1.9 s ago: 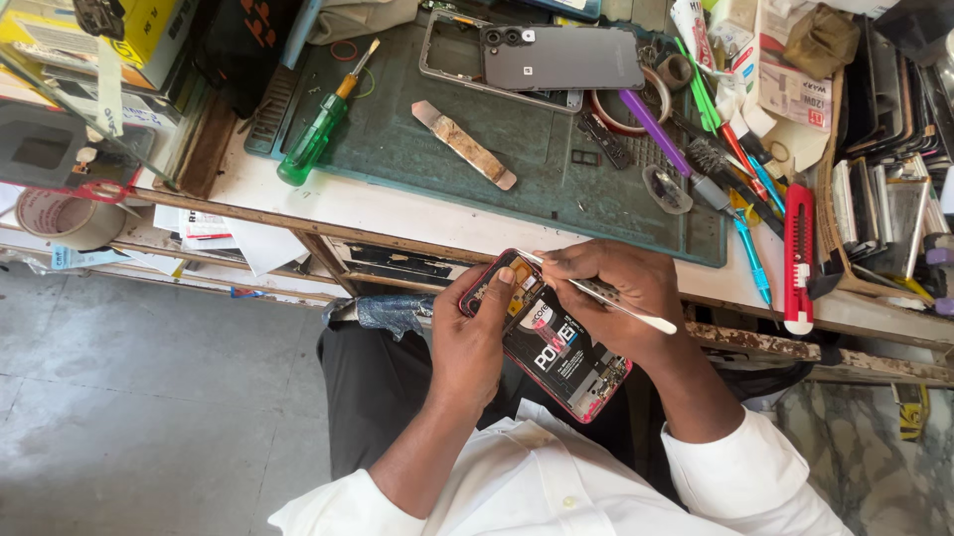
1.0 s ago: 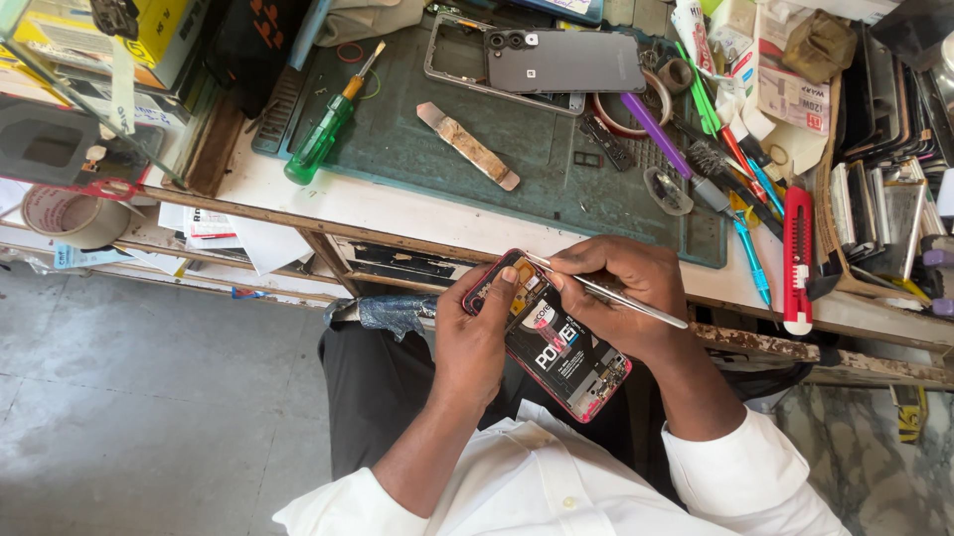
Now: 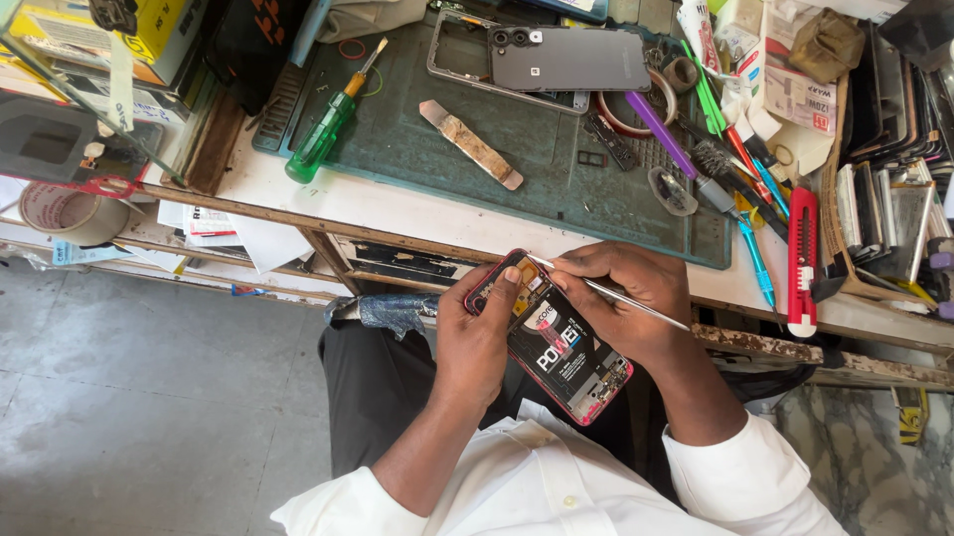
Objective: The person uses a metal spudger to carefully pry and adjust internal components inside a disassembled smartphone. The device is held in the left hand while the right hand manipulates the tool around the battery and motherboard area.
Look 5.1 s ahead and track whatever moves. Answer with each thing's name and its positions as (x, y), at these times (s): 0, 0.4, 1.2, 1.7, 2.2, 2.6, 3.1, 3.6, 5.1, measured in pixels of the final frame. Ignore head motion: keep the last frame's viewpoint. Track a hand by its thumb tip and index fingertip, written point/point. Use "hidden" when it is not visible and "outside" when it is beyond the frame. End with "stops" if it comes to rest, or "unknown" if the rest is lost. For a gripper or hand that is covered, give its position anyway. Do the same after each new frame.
metal tweezers (spudger tool): (608, 292) (594, 292) (599, 277) (601, 287) (606, 280) (606, 287) (631, 265) (609, 283) (630, 281)
left hand: (510, 273)/(524, 271) (509, 271)/(505, 265) (506, 266)/(513, 259) (508, 270)/(519, 265) (509, 270)/(518, 266) (509, 269)/(519, 267) (512, 267)/(523, 266) stops
right hand: (558, 276)/(562, 267) (549, 279)/(554, 264) (557, 268)/(560, 254) (555, 277)/(561, 264) (557, 276)/(560, 267) (557, 275)/(559, 264) (586, 248)/(584, 234) (562, 277)/(568, 262) (577, 269)/(581, 251)

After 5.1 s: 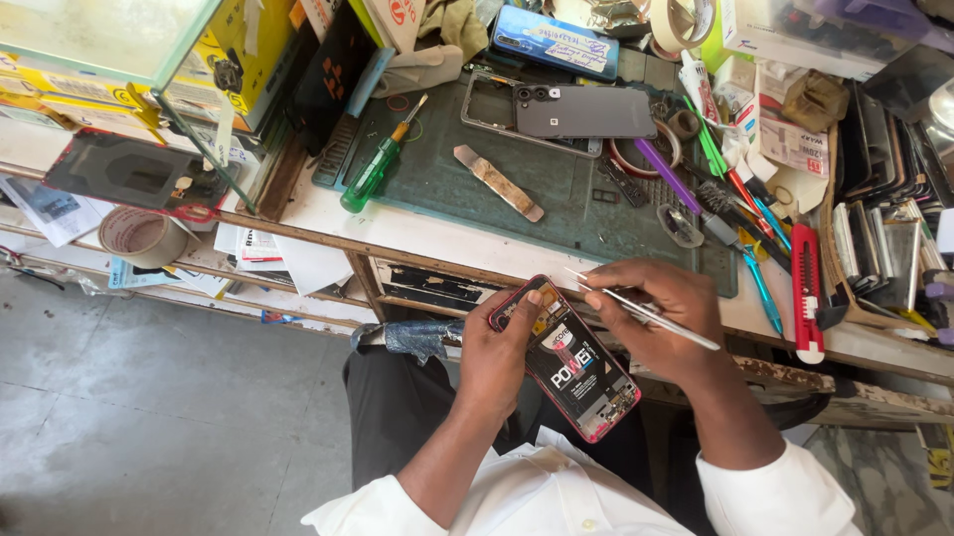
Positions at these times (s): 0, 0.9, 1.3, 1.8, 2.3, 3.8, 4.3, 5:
opened red smartphone: (565, 359) (566, 361) (566, 362) (563, 359) (563, 360) (564, 363) (565, 364) (566, 383)
metal tweezers (spudger tool): (642, 310) (628, 307) (614, 320) (610, 304) (617, 305) (629, 296) (627, 323) (634, 341)
left hand: (534, 294)/(546, 297) (536, 296)/(548, 296) (534, 299)/(546, 296) (531, 296)/(542, 291) (529, 297)/(540, 293) (533, 297)/(543, 294) (552, 329)/(551, 323) (565, 349)/(570, 331)
right hand: (592, 299)/(595, 281) (581, 301)/(578, 289) (568, 305)/(569, 290) (562, 297)/(566, 283) (569, 297)/(570, 287) (580, 288)/(581, 282) (565, 316)/(568, 295) (584, 323)/(601, 318)

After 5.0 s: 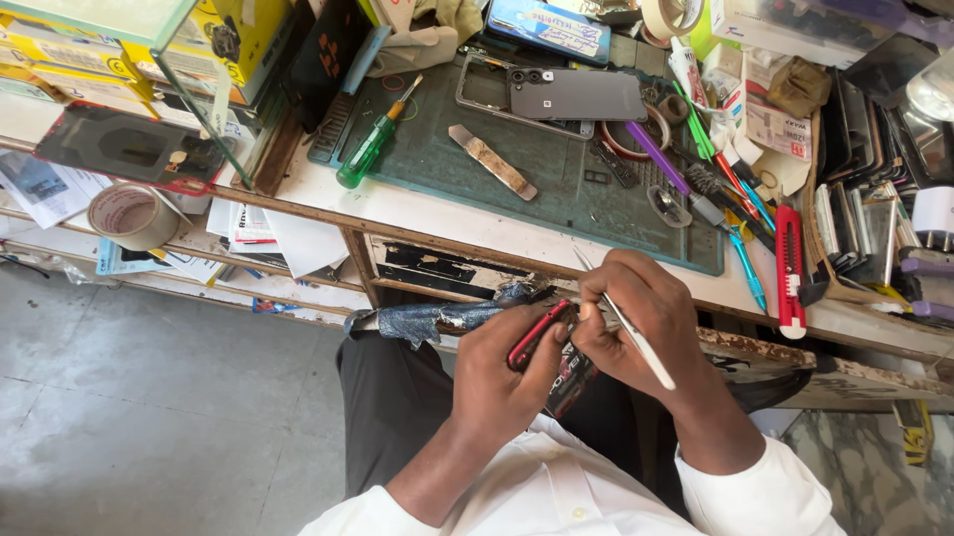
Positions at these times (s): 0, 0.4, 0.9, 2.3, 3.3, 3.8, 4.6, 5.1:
opened red smartphone: (558, 360) (546, 366) (546, 369) (507, 338) (511, 346) stops
metal tweezers (spudger tool): (625, 319) (685, 324) (627, 318) (635, 292) (630, 291) (632, 278) (627, 286) (626, 291)
left hand: (557, 329)/(562, 311) (531, 307)/(535, 313) (535, 306)/(541, 306) (519, 286)/(521, 291) (525, 285)/(532, 294) stops
right hand: (575, 301)/(593, 297) (635, 297)/(644, 307) (590, 305)/(583, 287) (596, 290)/(592, 268) (580, 286)/(574, 271) (582, 291)/(583, 263) (577, 282)/(585, 274) (581, 290)/(583, 277)

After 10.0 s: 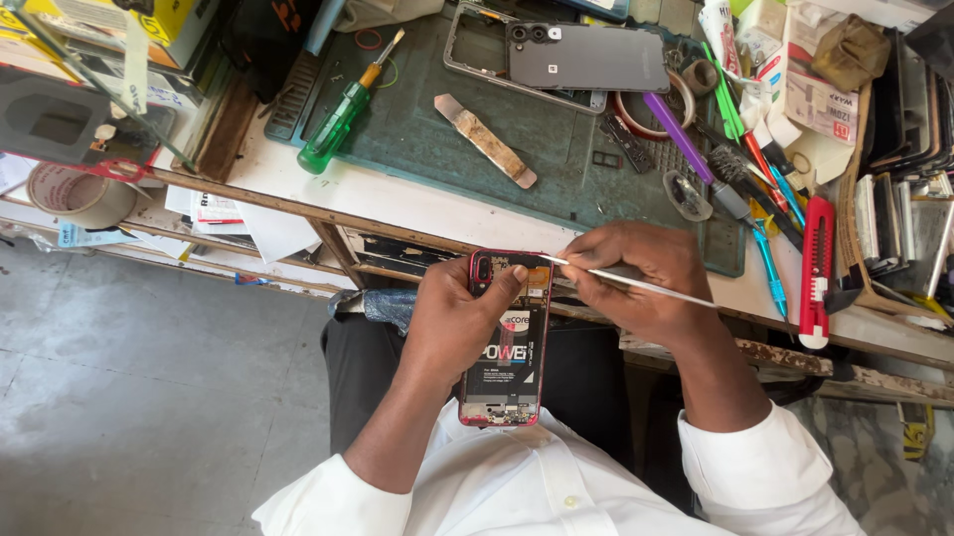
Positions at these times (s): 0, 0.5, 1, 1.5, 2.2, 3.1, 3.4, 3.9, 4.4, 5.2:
metal tweezers (spudger tool): (628, 281) (627, 279) (629, 273) (629, 278) (621, 273) (618, 273) (615, 275) (611, 272) (604, 275) (597, 258)
right hand: (569, 273)/(581, 263) (568, 272)/(580, 262) (572, 271)/(581, 262) (567, 272)/(577, 262) (564, 268)/(576, 258) (557, 269)/(575, 262) (553, 269)/(571, 261) (553, 268)/(566, 259) (548, 269)/(556, 256) (537, 251)/(539, 232)

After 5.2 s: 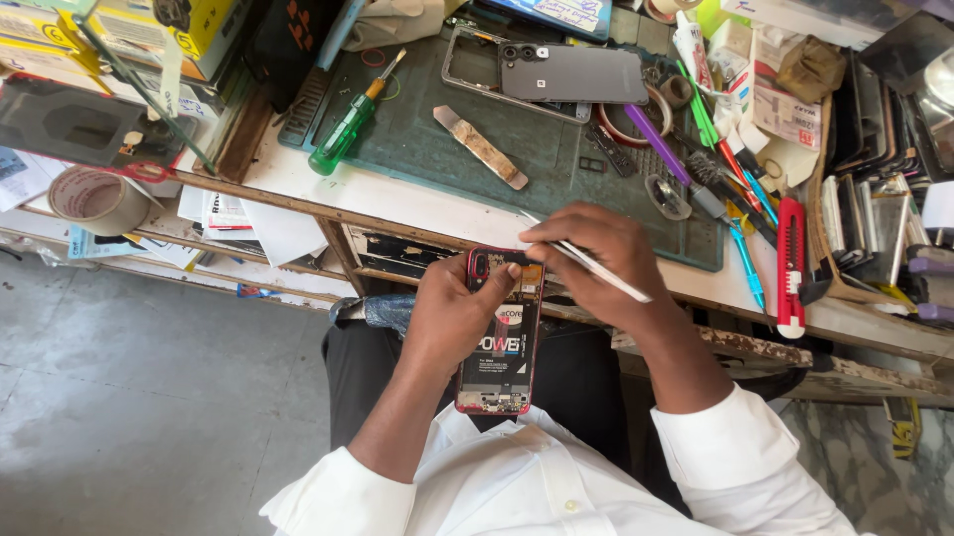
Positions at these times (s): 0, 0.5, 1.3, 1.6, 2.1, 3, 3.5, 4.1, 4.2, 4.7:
metal tweezers (spudger tool): (587, 259) (597, 270) (611, 235) (628, 246) (608, 254) (598, 270) (596, 274) (589, 284) (590, 278) (596, 271)
left hand: (516, 270)/(521, 273) (522, 277)/(525, 281) (511, 275)/(516, 275) (509, 276)/(515, 270) (520, 276)/(522, 271) (524, 278)/(534, 279) (521, 271)/(539, 279) (528, 280)/(532, 293) stops
right hand: (531, 254)/(532, 235) (544, 248)/(557, 245) (568, 240)/(573, 215) (577, 244)/(578, 232) (571, 255)/(564, 239) (558, 269)/(554, 253) (554, 272)/(553, 255) (545, 281)/(549, 266) (545, 278)/(548, 263) (556, 278)/(555, 266)

